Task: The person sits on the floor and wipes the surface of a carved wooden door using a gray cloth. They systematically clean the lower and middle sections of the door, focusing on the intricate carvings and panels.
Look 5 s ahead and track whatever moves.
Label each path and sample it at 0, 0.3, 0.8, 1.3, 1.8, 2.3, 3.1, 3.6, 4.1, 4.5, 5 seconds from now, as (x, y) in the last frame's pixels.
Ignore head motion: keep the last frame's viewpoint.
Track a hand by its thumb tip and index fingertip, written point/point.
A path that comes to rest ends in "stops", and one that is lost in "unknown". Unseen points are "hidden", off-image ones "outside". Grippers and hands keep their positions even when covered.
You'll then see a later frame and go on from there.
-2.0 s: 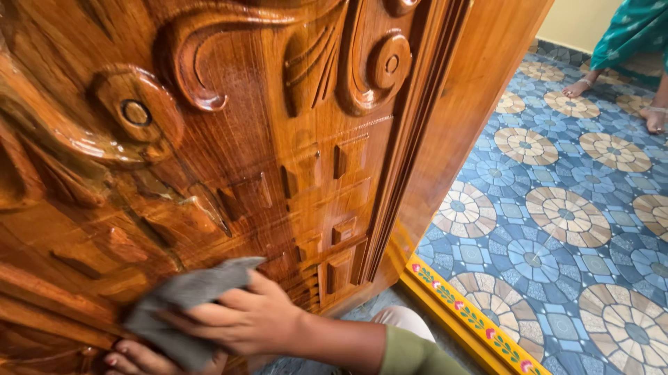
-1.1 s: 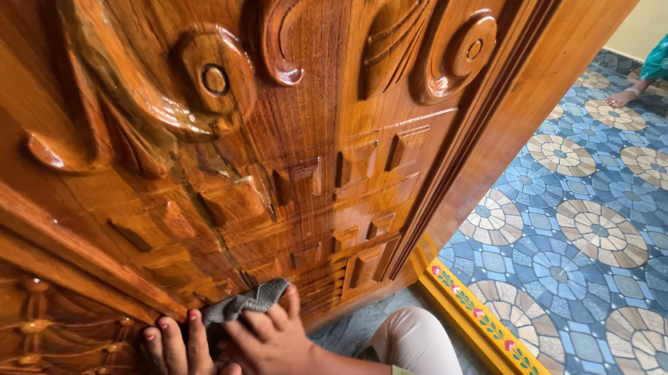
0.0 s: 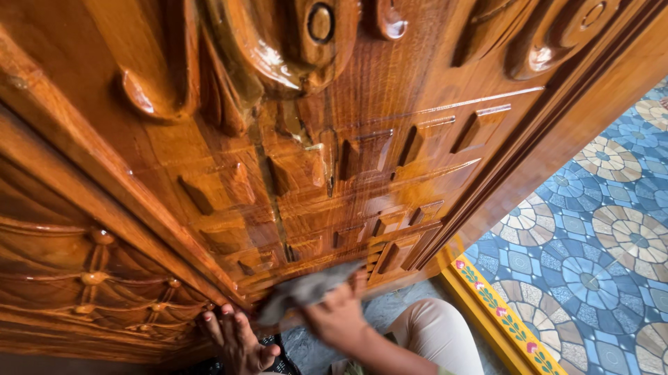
gray cloth: (308, 290) (373, 275) (323, 300) (288, 314) (395, 280) (418, 264) (277, 294) (511, 191) (574, 124) (437, 261) (661, 66)
left hand: (274, 349)/(238, 312) (273, 347)/(242, 303) (275, 341)/(246, 304) (275, 339)/(243, 306) (277, 334)/(246, 301) (279, 331)/(247, 303) (276, 325)/(247, 308) (272, 314)/(247, 307) (279, 297)/(284, 308) (276, 311)/(251, 307) (275, 315)/(250, 308)
right hand: (304, 311)/(298, 293) (346, 293)/(354, 274) (320, 320)/(314, 303) (279, 352)/(280, 333) (364, 298)/(381, 277) (374, 277)/(382, 266) (261, 357)/(276, 310) (478, 199)/(514, 179) (519, 152)/(547, 116) (418, 275)/(427, 252) (576, 173)/(599, 75)

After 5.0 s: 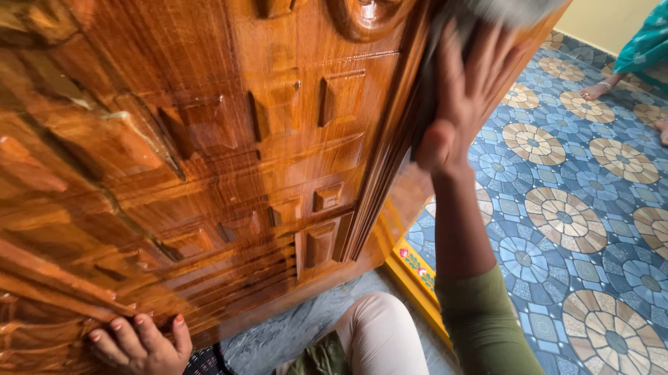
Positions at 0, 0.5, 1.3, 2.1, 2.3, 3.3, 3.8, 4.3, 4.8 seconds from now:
gray cloth: (501, 12) (398, 205) (307, 298) (295, 304) (294, 311) (271, 322) (263, 309) (250, 302) (225, 308)
left hand: (178, 320)/(138, 315) (185, 316)/(147, 311) (298, 345)/(300, 334) (288, 325)/(276, 317) (287, 329)/(269, 333) (226, 339)/(219, 335) (225, 327)/(216, 324) (262, 316)/(227, 310) (243, 310)/(201, 315)
right hand: (441, 135)/(455, 29) (361, 236)/(379, 204) (313, 309)/(319, 280) (313, 288)/(316, 289) (305, 309)/(311, 309) (312, 303)/(314, 301) (306, 293)/(303, 288) (277, 320)/(282, 291) (263, 329)/(258, 297)

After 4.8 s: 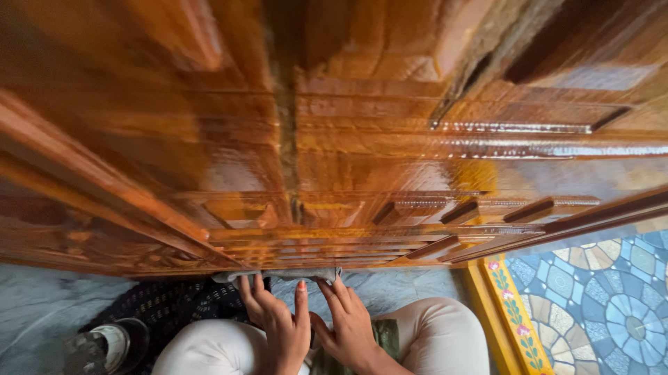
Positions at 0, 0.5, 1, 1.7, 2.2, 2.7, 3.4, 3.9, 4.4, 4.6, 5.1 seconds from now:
gray cloth: (284, 275) (310, 274) (312, 276) (349, 280) (384, 280) (355, 284) (143, 287) (164, 291) (169, 290) (31, 274) outside
left hand: (303, 288)/(258, 272) (334, 303)/(292, 276) (335, 303)/(295, 277) (360, 323)/(340, 284) (373, 327)/(382, 283) (358, 298)/(338, 284) (144, 285)/(119, 278) (192, 283)/(143, 280) (248, 301)/(150, 285) (189, 299)/(53, 266) (170, 268)/outside
right hand: (313, 316)/(322, 278) (329, 312)/(357, 278) (331, 309)/(359, 278) (352, 300)/(391, 275) (396, 287)/(430, 271) (384, 299)/(403, 282) (361, 313)/(365, 304) (358, 311)/(360, 302) (356, 309)/(358, 302) (355, 311)/(357, 305) (349, 308)/(350, 307)

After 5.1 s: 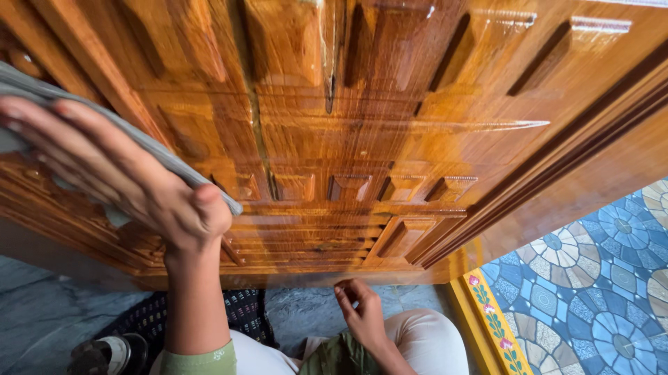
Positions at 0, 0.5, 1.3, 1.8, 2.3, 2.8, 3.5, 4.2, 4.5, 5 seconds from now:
gray cloth: (99, 130) (202, 218) (377, 234) (227, 243) (341, 246) (231, 255) (236, 265) (283, 265) (246, 271) (287, 272)
left hand: (199, 196)/(79, 136) (304, 245)/(229, 205) (435, 271)/(405, 228) (303, 261)/(254, 230) (397, 277)/(377, 240) (293, 267)/(258, 246) (293, 273)/(247, 260) (325, 272)/(301, 252) (306, 278)/(264, 260) (339, 286)/(313, 267)
right hand: (336, 289)/(338, 289) (313, 324)/(315, 314) (327, 319)/(323, 311) (319, 334)/(320, 318) (326, 331)/(325, 317) (319, 333)/(320, 317) (319, 333)/(321, 317) (320, 333)/(322, 318) (318, 333)/(319, 316) (326, 336)/(329, 320)

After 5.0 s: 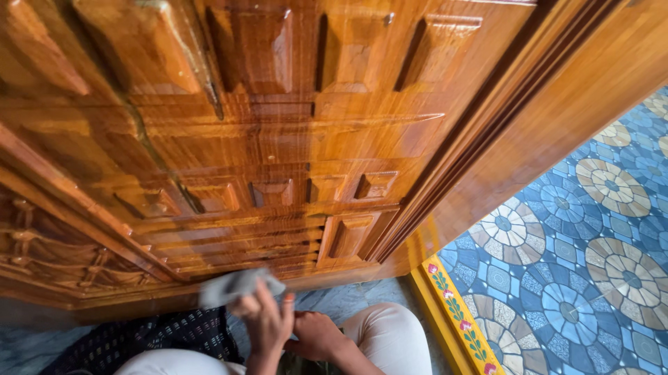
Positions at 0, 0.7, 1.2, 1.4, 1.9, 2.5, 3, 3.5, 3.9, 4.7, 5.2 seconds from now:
gray cloth: (238, 288) (381, 267) (365, 228) (300, 223) (291, 235) (131, 210) (533, 34) (451, 162) (395, 252) (519, 173) (466, 202)
left hand: (294, 294)/(266, 278) (284, 305)/(260, 265) (273, 280)/(249, 261) (273, 286)/(256, 268) (271, 286)/(259, 263) (267, 289)/(252, 270) (272, 286)/(255, 265) (277, 285)/(258, 262) (274, 286)/(261, 264) (279, 284)/(260, 261) (280, 278)/(259, 260)
right hand: (288, 347)/(290, 330) (377, 263)/(402, 249) (371, 211)/(379, 222) (316, 212)/(328, 219) (232, 258)/(262, 209) (54, 275)/(66, 173) (452, 66)/outside (417, 173)/(486, 133) (375, 250)/(419, 232) (493, 175)/(491, 167) (448, 205)/(459, 195)

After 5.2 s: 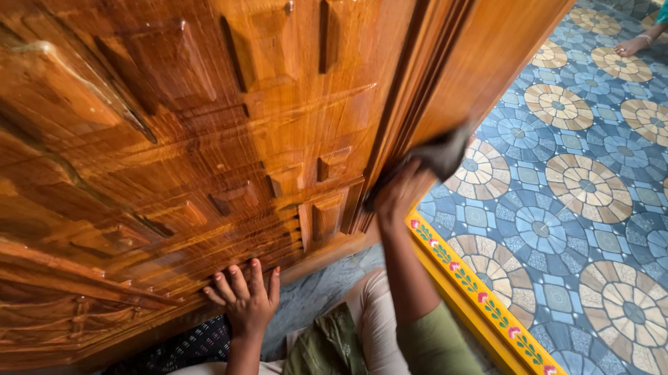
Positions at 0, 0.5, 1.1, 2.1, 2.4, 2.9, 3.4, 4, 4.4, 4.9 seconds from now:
gray cloth: (433, 158) (406, 198) (318, 272) (352, 251) (352, 226) (337, 246) (290, 282) (219, 281) (300, 253) (197, 293)
left hand: (278, 272)/(252, 262) (285, 271)/(254, 258) (244, 298)/(232, 288) (271, 297)/(265, 287) (266, 293)/(263, 285) (270, 290)/(268, 282) (269, 301)/(267, 284) (195, 297)/(173, 313) (326, 257)/(306, 242) (244, 274)/(193, 283)
right hand: (417, 165)/(426, 154) (383, 200)/(380, 184) (317, 271)/(335, 267) (372, 234)/(385, 238) (307, 228)/(309, 227) (311, 250)/(323, 246) (288, 296)/(299, 287) (299, 270)/(307, 254) (350, 255)/(369, 236) (366, 240)/(375, 225)

